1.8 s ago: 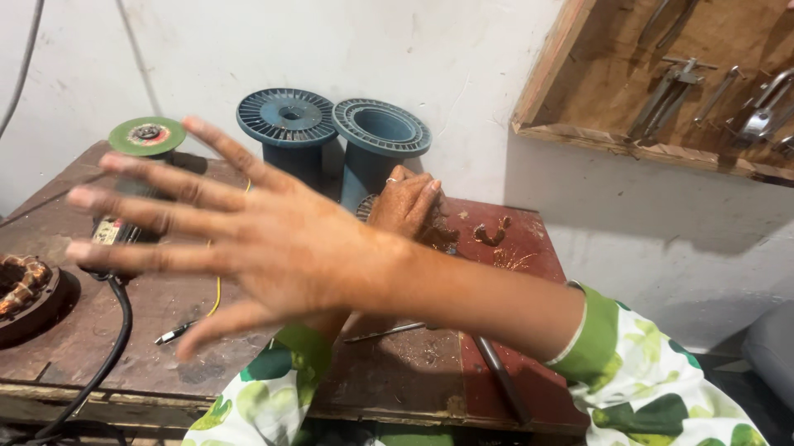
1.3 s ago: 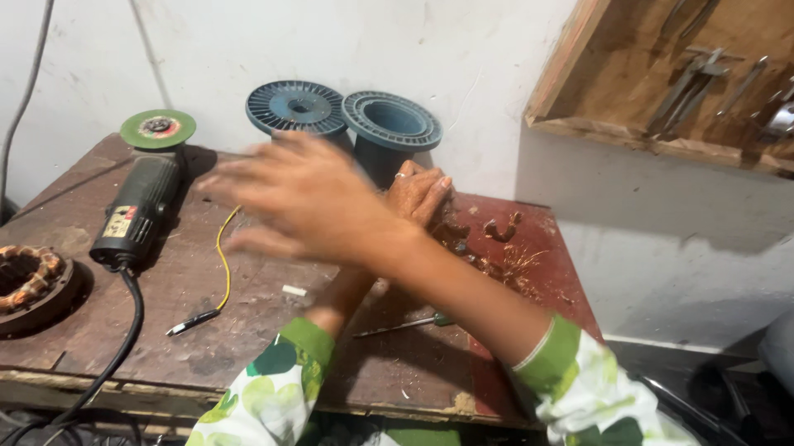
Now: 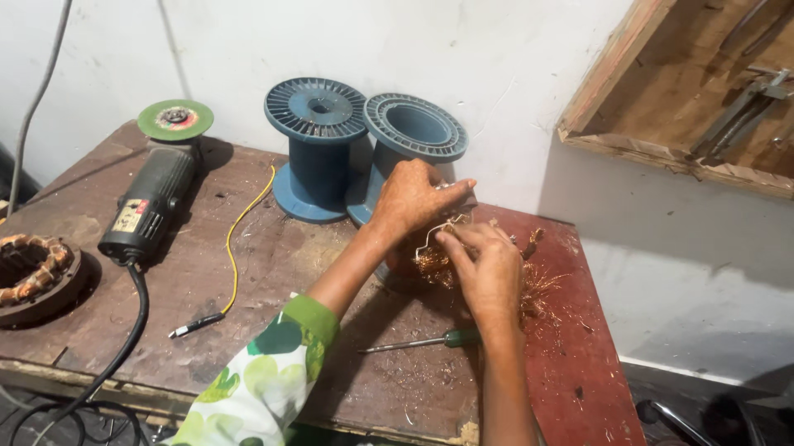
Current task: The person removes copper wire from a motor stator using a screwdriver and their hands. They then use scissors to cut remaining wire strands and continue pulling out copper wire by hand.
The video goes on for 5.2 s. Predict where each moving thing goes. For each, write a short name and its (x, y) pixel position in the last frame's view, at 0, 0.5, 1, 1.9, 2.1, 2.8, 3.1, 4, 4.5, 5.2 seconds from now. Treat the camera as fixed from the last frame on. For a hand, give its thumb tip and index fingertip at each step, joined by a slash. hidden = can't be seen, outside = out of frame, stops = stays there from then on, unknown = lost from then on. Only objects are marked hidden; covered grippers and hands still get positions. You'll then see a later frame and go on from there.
motor stator with frayed copper windings: (442, 230) (443, 221) (447, 217) (444, 226) (440, 220) (465, 231) (457, 213) (447, 216) (454, 211) (446, 205)
left hand: (470, 187)/(439, 200) (469, 172)/(447, 187) (445, 187)/(442, 191) (476, 187)/(455, 199) (472, 170)/(445, 190) (499, 177)/(464, 192) (491, 160)/(459, 174) (463, 173)/(447, 181) (466, 161)/(447, 179) (428, 195)/(421, 181)
right hand: (438, 234)/(453, 227) (451, 216)/(445, 212) (446, 228)/(453, 216) (467, 238)/(488, 223) (450, 227)/(465, 221) (467, 255)/(491, 238) (453, 251)/(450, 225) (417, 266)/(439, 266) (444, 247)/(433, 272) (422, 255)/(433, 252)

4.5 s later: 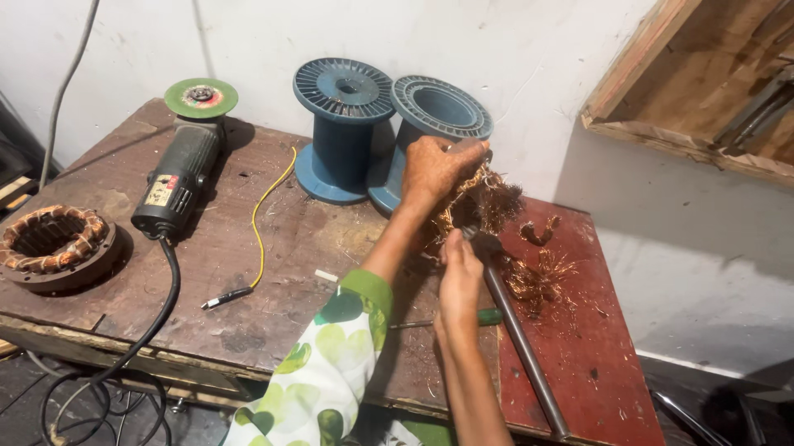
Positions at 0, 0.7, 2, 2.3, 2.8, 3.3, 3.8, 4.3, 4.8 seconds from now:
motor stator with frayed copper windings: (470, 197) (461, 192) (462, 194) (453, 195) (446, 193) (375, 281) (372, 264) (455, 172) (459, 191)
left hand: (485, 147)/(464, 165) (445, 181)/(437, 167) (491, 164)/(445, 156) (484, 168)/(465, 140) (471, 189)/(465, 167) (391, 176)/(387, 192) (342, 233)/(335, 209) (402, 195)/(391, 159) (445, 159)/(429, 149)
right hand: (460, 232)/(447, 256) (436, 240)/(447, 238) (459, 203)/(473, 194) (450, 201)/(459, 203) (444, 196)/(445, 210) (384, 319)/(404, 323) (369, 266)/(372, 284) (435, 186)/(432, 202) (427, 215)/(429, 224)

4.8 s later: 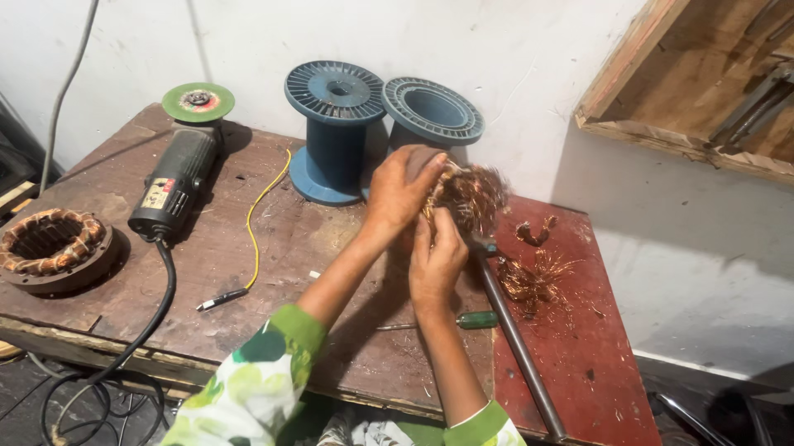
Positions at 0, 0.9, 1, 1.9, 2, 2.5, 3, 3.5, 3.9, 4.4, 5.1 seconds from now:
green-handled screwdriver: (452, 322) (452, 322) (452, 322) (452, 322) (452, 322) (452, 322) (452, 322) (452, 322) (452, 322) (447, 323) (521, 255)
left hand: (440, 160)/(425, 150) (450, 166)/(444, 144) (455, 166)/(443, 148) (484, 156)/(461, 136) (503, 169)/(481, 135) (488, 164)/(473, 168) (451, 171)/(416, 157) (442, 195)/(435, 195) (438, 198)/(426, 192) (443, 212)/(417, 200) (440, 199)/(429, 187)
right hand: (423, 217)/(425, 225) (454, 226)/(484, 194) (445, 226)/(470, 201) (428, 221)/(460, 208) (430, 217)/(459, 208) (429, 234)/(443, 218) (469, 213)/(447, 233) (456, 223)/(461, 232) (476, 232)/(465, 252) (467, 335)/(475, 308) (544, 291)/(547, 268)

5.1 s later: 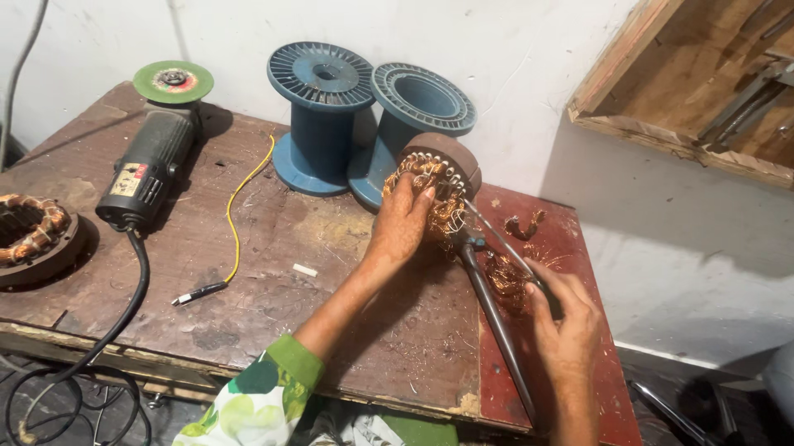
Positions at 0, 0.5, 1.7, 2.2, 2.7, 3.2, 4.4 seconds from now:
motor stator with frayed copper windings: (434, 181) (436, 180) (437, 197) (427, 206) (421, 221) (428, 209) (433, 230)
green-handled screwdriver: (511, 251) (520, 242) (516, 233) (511, 227) (500, 218) (511, 219) (476, 221)
left hand: (429, 191)/(418, 178) (433, 180)/(421, 179) (494, 168)/(468, 161) (474, 169)/(456, 188) (469, 186)/(436, 198) (475, 158)/(450, 180) (449, 198)/(433, 213)
right hand: (531, 285)/(534, 262) (541, 268)/(538, 252) (529, 249)/(543, 250) (505, 239)/(531, 248) (492, 241)/(529, 238) (524, 206)/(537, 230) (479, 217)/(497, 226)

